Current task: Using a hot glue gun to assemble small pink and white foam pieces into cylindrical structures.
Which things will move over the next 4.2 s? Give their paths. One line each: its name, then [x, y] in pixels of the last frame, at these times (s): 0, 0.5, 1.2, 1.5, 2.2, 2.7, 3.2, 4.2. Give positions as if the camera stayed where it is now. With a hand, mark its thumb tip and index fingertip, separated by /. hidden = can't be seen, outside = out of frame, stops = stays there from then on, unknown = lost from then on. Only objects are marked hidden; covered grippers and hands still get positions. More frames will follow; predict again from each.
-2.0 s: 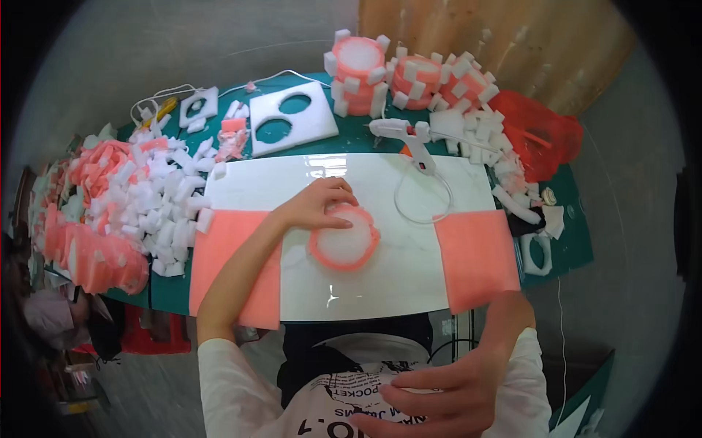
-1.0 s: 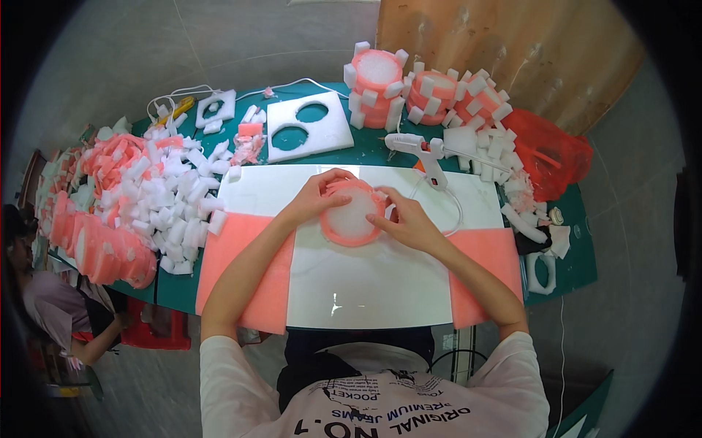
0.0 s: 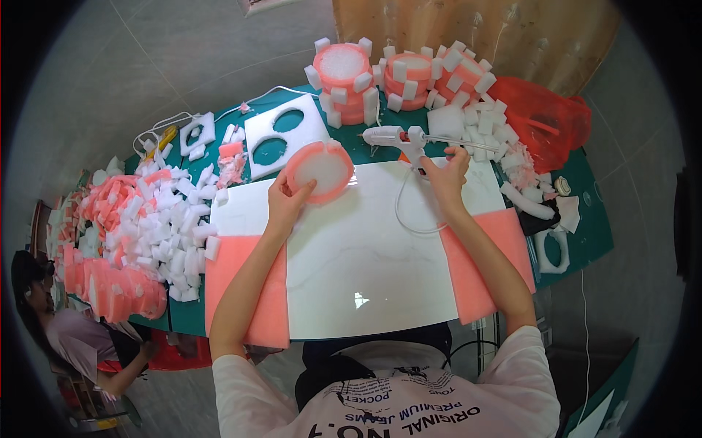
white hot glue gun: [401, 141] [402, 141] [397, 169] [389, 177] stops
left hand: [315, 182]/[305, 164] [312, 182]/[303, 164] [317, 186]/[308, 166] [318, 190]/[316, 175] stops
right hand: [424, 159]/[450, 153] [410, 164]/[415, 156] [387, 190]/[389, 177] [382, 196]/[389, 188] stops

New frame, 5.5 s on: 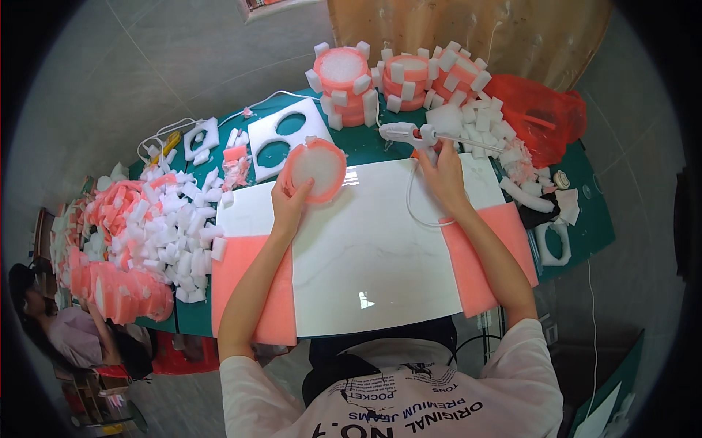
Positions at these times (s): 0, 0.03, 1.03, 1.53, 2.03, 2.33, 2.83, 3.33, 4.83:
pink-rimmed white foam disc: [316, 171] [315, 170] [354, 194] [359, 190] [357, 191] [358, 202] [351, 223] [355, 202] [353, 202]
small white foam block: hidden hidden hidden hidden hidden [232, 155] [353, 196] [367, 177] [386, 186]
left hand: [312, 181]/[299, 156] [312, 180]/[298, 156] [344, 205]/[335, 187] [286, 177]/[284, 160] [196, 212]/[189, 206] [231, 161]/[233, 152] [348, 209]/[351, 191] [349, 219]/[346, 198] [347, 220]/[347, 193]
right hand: [420, 153]/[433, 145] [420, 153]/[434, 146] [378, 207]/[373, 176] [378, 205]/[371, 189] [376, 206]/[371, 192] [378, 214]/[371, 195] [376, 229]/[360, 209] [378, 210]/[373, 180] [389, 200]/[397, 191]

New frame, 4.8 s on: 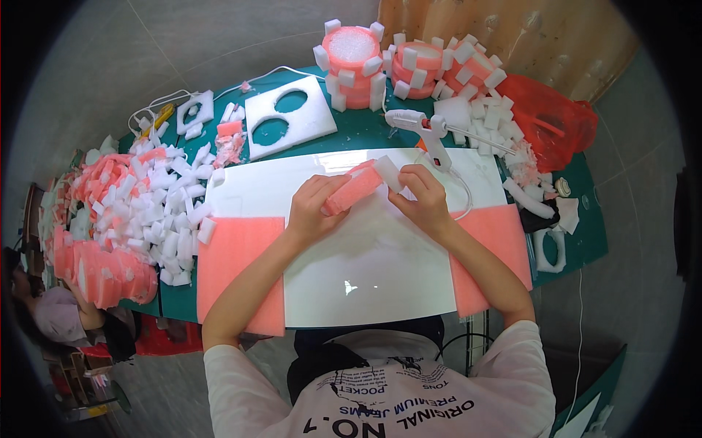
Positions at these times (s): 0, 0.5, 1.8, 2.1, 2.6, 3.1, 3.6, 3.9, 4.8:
pink-rimmed white foam disc: [353, 188] [354, 189] [347, 195] [347, 194] [348, 193] [347, 195] [345, 197] [340, 196] [341, 185]
small white foam block: [389, 174] [386, 176] [387, 198] [385, 189] [386, 172] [383, 174] [382, 175] [375, 173] [376, 184]
left hand: [345, 207]/[348, 178] [344, 210]/[350, 179] [351, 211]/[350, 190] [350, 206]/[347, 184] [348, 196]/[332, 158] [346, 197]/[333, 160] [342, 196]/[334, 162] [336, 191]/[337, 165] [341, 199]/[329, 172]
right hand: [391, 189]/[402, 181] [391, 192]/[395, 184] [387, 206]/[402, 213] [386, 204]/[399, 209] [391, 180]/[390, 167] [389, 181]/[389, 172] [391, 182]/[387, 173] [398, 179]/[383, 172] [385, 201]/[387, 183]

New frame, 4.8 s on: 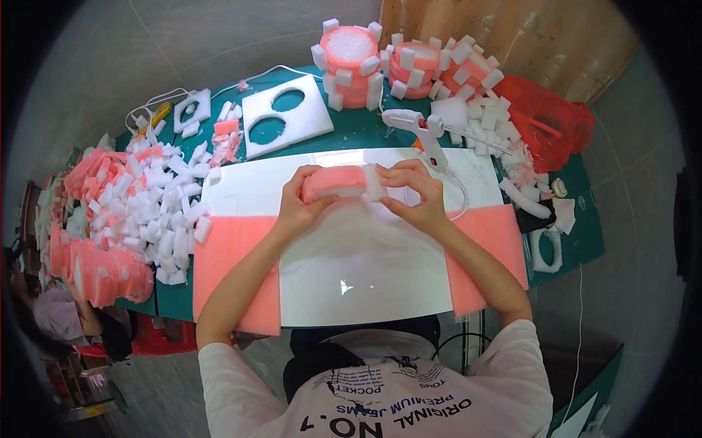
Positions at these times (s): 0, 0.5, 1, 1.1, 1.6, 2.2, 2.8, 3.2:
left hand: [337, 198]/[326, 171] [343, 212]/[336, 202] [341, 212]/[340, 208] [340, 212]/[342, 210] [340, 212]/[340, 205] [327, 197]/[331, 185] [335, 196]/[327, 176] [334, 194]/[324, 170]
right hand: [381, 200]/[384, 182] [387, 197]/[388, 189] [386, 194]/[386, 183] [386, 193]/[385, 182] [386, 193]/[381, 176] [383, 199]/[376, 169] [385, 196]/[376, 162] [384, 189]/[377, 162]

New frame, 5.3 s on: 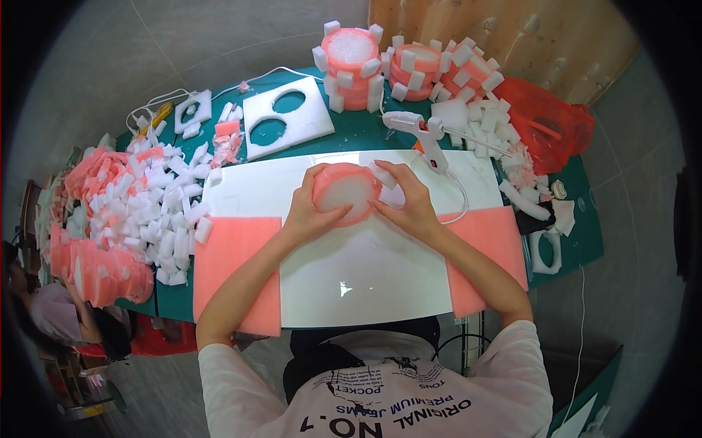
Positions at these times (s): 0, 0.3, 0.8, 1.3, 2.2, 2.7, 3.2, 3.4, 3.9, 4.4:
pink-rimmed white foam disc: [347, 194] [346, 194] [346, 192] [348, 190] [349, 185] [343, 175] [338, 189] [336, 191] stops
small white foam block: [383, 175] [384, 176] [385, 176] [386, 173] [391, 171] [383, 154] [372, 172] [370, 176] [372, 184] [373, 185]
left hand: [350, 208]/[329, 165] [350, 208]/[330, 166] [345, 198]/[327, 160] [330, 182]/[330, 178] [349, 211]/[341, 165] [332, 186]/[318, 150] [319, 172]/[332, 168] [318, 170]/[336, 172] [322, 171]/[341, 174] [322, 173]/[342, 175]
right hand: [372, 203]/[377, 165] [374, 201]/[378, 166] [375, 199]/[378, 165] [373, 200]/[381, 164] [378, 194]/[387, 159] [392, 182]/[390, 153] [389, 186]/[382, 171] [386, 191]/[381, 177] [379, 203]/[383, 187] [379, 204]/[384, 187]

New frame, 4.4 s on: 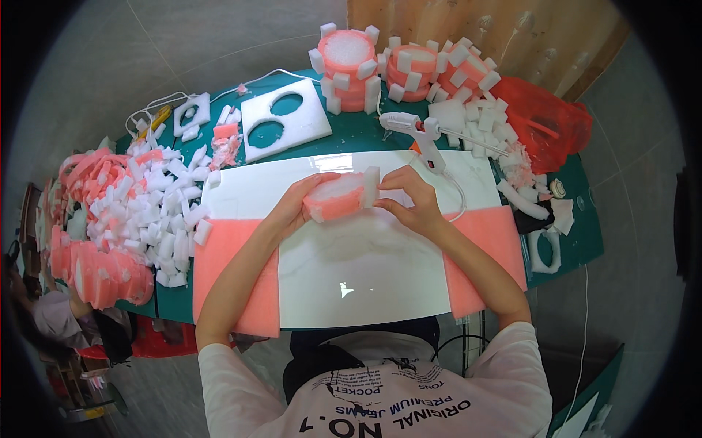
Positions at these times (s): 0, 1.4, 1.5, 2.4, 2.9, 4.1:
small white foam block: [370, 186] [367, 191] [367, 191] [367, 195] stops
right hand: [376, 205]/[381, 189] [373, 210]/[373, 178] [373, 211]/[373, 179] [372, 216]/[371, 183] [371, 220]/[368, 187] [369, 222]/[367, 190]

